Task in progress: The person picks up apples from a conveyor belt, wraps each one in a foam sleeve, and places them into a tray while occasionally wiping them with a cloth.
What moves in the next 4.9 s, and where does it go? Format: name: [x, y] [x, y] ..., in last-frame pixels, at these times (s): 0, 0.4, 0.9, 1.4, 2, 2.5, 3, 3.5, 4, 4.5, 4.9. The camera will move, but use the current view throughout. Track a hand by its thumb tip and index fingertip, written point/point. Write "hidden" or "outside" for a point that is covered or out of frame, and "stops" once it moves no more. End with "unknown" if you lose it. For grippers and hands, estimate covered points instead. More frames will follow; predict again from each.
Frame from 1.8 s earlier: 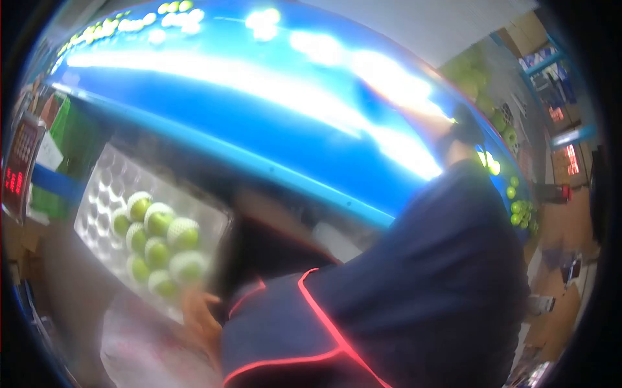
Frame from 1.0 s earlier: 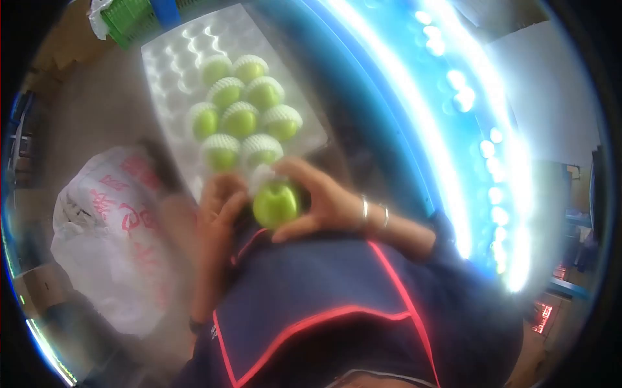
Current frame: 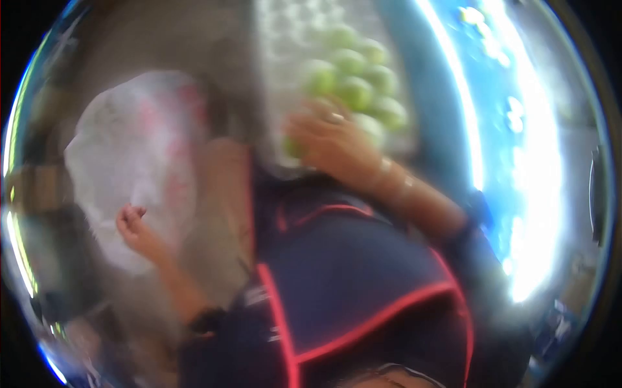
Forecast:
green apple: [294, 145] [296, 127] stops
green apple: hidden hidden hidden hidden hidden hidden hidden hidden [392, 167] [396, 118] [387, 109]
bunch of white foam sleeves: hidden hidden [124, 180] [104, 177] [340, 134] [356, 118] [350, 136] [341, 153] [352, 146] [345, 139] [358, 124]
white foam net sleeve: [292, 131] [294, 108] stops
white foam net sleeve: hidden hidden hidden hidden hidden [372, 116] [491, 152] [450, 147] [364, 143] [388, 108] [384, 102]
left hand: [130, 209]/[130, 206] [130, 183]/[110, 187] [130, 182]/[118, 187] [106, 197]/[98, 186] [324, 123]/[318, 110] [363, 116]/[364, 97] [362, 135]/[359, 120] [354, 148]/[349, 138] [374, 157]/[371, 144] [362, 144]/[359, 127] [370, 131]/[364, 106]
right hand: [306, 158]/[288, 127] [311, 165]/[297, 136] [316, 168]/[310, 161] [282, 151]/[275, 135] [363, 151]/[356, 127] [409, 141]/[415, 130] [490, 156]/[499, 156] [519, 198]/[520, 198] [428, 180]/[402, 134] [401, 132]/[410, 102] [400, 116]/[406, 94]

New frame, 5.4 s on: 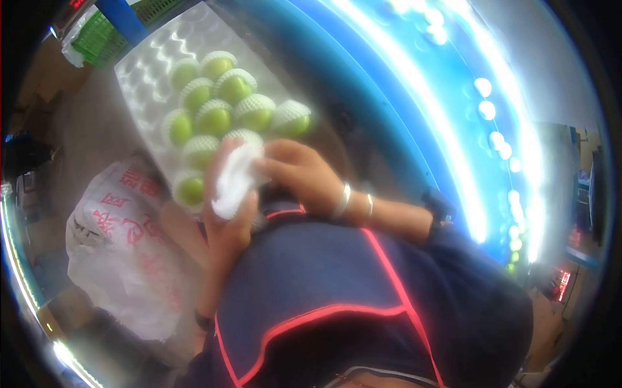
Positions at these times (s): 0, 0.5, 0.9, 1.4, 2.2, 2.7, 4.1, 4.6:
green apple: hidden hidden hidden hidden [429, 24] [427, 28] [278, 138] [274, 67]
bunch of white foam sleeves: [235, 179] [236, 162] [242, 169] [207, 163] [223, 161] [236, 142] [221, 138] [235, 145]
white foam net sleeve: hidden hidden hidden [258, 181] [264, 123] [421, 28] [253, 113] [268, 58]
left hand: [246, 198]/[227, 144] [235, 186]/[225, 149] [257, 171]/[257, 147] [235, 158]/[237, 135] [232, 155]/[220, 140] [263, 138]/[253, 126] [247, 135]/[237, 122] [255, 142]/[243, 125]
right hand: [261, 163]/[255, 163] [277, 131]/[275, 120] [261, 162]/[248, 147] [268, 156]/[268, 148] [286, 134]/[272, 106] [415, 35]/[418, 23] [274, 143]/[263, 97] [277, 73]/[268, 49]

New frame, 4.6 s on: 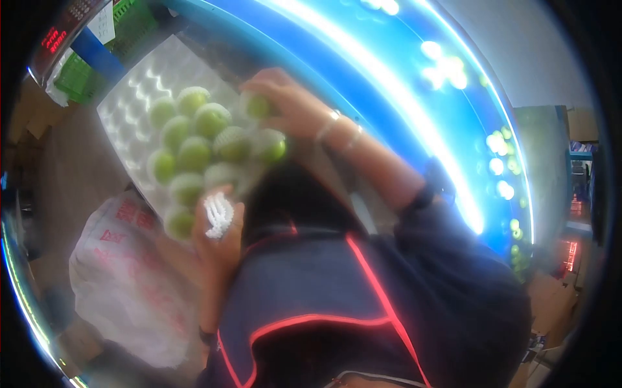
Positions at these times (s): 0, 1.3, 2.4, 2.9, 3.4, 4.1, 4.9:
green apple: [258, 105] [197, 111] stops
bunch of white foam sleeves: [218, 214] [255, 183] [273, 161] [255, 135] [209, 137] [185, 126] [152, 120]
white foam net sleeve: [248, 102] [195, 107] stops
left hand: [240, 209]/[225, 190] [280, 185]/[273, 168] [295, 155]/[282, 147] [258, 146]/[243, 141] [203, 140]/[204, 131] [204, 121]/[198, 124] [169, 115]/[175, 107]
right hand: [260, 121]/[247, 91] [407, 126]/[429, 93] [536, 123]/[553, 132] [305, 167]/[305, 133] [227, 113]/[227, 105] [347, 19]/[356, 11] [179, 95]/[180, 79]

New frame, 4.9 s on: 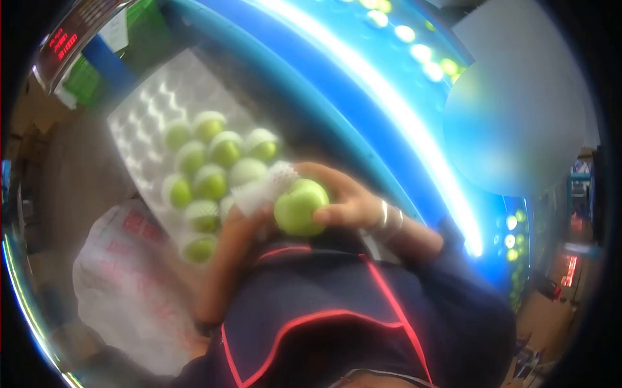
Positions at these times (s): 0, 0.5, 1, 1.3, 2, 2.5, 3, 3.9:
green apple: [301, 208] [255, 114] [194, 119] stops
green apple: hidden hidden hidden hidden hidden [395, 41] [329, 41] [176, 246]
bunch of white foam sleeves: [243, 201] [227, 261] [237, 250] [259, 249] [277, 237] hidden hidden hidden
white foam net sleeve: [275, 181] [243, 117] [241, 137] stops
white foam net sleeve: hidden hidden hidden hidden hidden hidden [333, 33] [185, 229]
left hand: [271, 204]/[271, 188] [226, 270]/[231, 227] [244, 256]/[215, 239] [263, 251]/[255, 238] [260, 234]/[249, 224] [245, 212]/[238, 197] [203, 214]/[205, 203] [171, 267]/[165, 260]
right hand: [317, 216]/[292, 168] [250, 133]/[238, 111] [258, 234]/[251, 214] [274, 251]/[271, 242] [310, 256]/[296, 247] [387, 37]/[392, 38] [322, 50]/[317, 44] [190, 259]/[156, 227]

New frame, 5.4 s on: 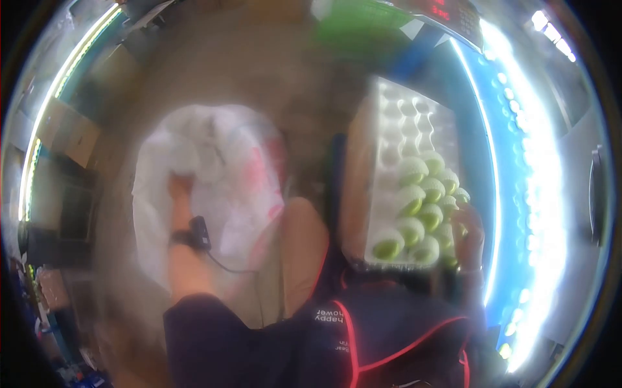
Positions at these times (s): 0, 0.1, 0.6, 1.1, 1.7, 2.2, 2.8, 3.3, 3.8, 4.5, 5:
green apple: hidden hidden hidden hidden hidden hidden hidden hidden [523, 199] [477, 221] [408, 211]
bunch of white foam sleeves: hidden hidden [180, 216] [217, 250] [437, 253] [460, 256] [444, 267] [446, 240] [436, 228] [428, 222] [372, 234]
white foam net sleeve: hidden hidden hidden hidden hidden hidden [437, 247] [445, 238] [522, 195] [479, 206] [399, 200]
left hand: [189, 174]/[173, 170] [195, 184]/[180, 179] [188, 233]/[176, 221] [200, 252]/[182, 225] [432, 235]/[427, 215] [456, 262]/[449, 248] [445, 262]/[446, 265] [449, 238]/[451, 237] [444, 228]/[441, 227] [437, 216]/[435, 206] [381, 230]/[381, 220]
right hand: [456, 220]/[456, 215] [458, 221]/[457, 216] [461, 234]/[461, 228] [451, 247]/[452, 234] [454, 263]/[456, 257] [465, 264]/[465, 256] [456, 266]/[464, 257] [470, 253]/[473, 241] [518, 200]/[521, 200] [490, 231]/[490, 206] [412, 222]/[421, 192]

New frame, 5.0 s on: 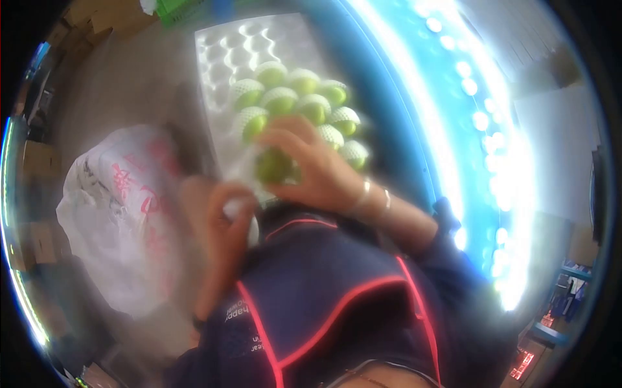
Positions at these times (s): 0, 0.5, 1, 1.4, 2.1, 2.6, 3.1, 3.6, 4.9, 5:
green apple: [275, 165] [225, 155] stops
green apple: hidden hidden hidden hidden hidden [490, 150] [387, 173] [245, 136] [278, 119] [278, 119]
bunch of white foam sleeves: [236, 211] [184, 215] [246, 201] [289, 179] [317, 207] [300, 200] [321, 208] [191, 187] [292, 173] [301, 165]
white foam net sleeve: [260, 155] [221, 144] stops
white foam net sleeve: hidden hidden hidden hidden hidden [489, 147] [370, 165] [231, 120] [280, 112] [280, 112]
left hand: [247, 202]/[243, 190] [182, 222]/[169, 189] [238, 220]/[217, 178] [300, 195]/[288, 175] [291, 201]/[284, 197] [307, 182]/[303, 182] [321, 178]/[322, 171] [210, 174]/[195, 161] [278, 181]/[275, 166] [286, 178]/[283, 165]
right hand: [274, 182]/[260, 138] [224, 163]/[211, 151] [266, 162]/[257, 169] [303, 183]/[303, 173] [355, 226]/[344, 210] [485, 137]/[486, 135] [415, 177]/[387, 151] [241, 151]/[228, 109] [328, 159]/[318, 157] [330, 159]/[323, 155]

